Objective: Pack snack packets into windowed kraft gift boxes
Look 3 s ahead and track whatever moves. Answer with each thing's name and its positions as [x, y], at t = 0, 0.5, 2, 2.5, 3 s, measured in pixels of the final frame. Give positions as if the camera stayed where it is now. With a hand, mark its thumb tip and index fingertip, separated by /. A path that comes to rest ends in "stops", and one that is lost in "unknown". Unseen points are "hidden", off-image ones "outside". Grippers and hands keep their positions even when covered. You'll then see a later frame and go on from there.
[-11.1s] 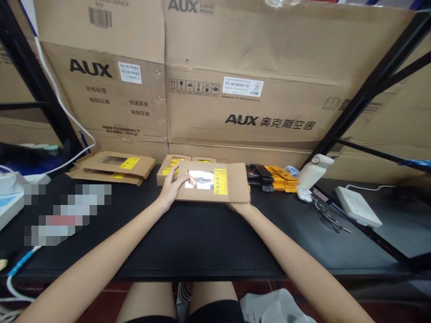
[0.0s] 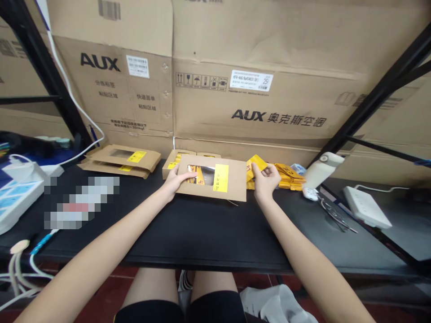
yellow snack packet: [256, 170] [248, 166] [211, 178] [210, 178] hidden
right hand: [254, 164]/[261, 166] [249, 164]/[252, 168] [232, 177]/[232, 174] [232, 175]/[231, 176] [229, 182]/[228, 177]

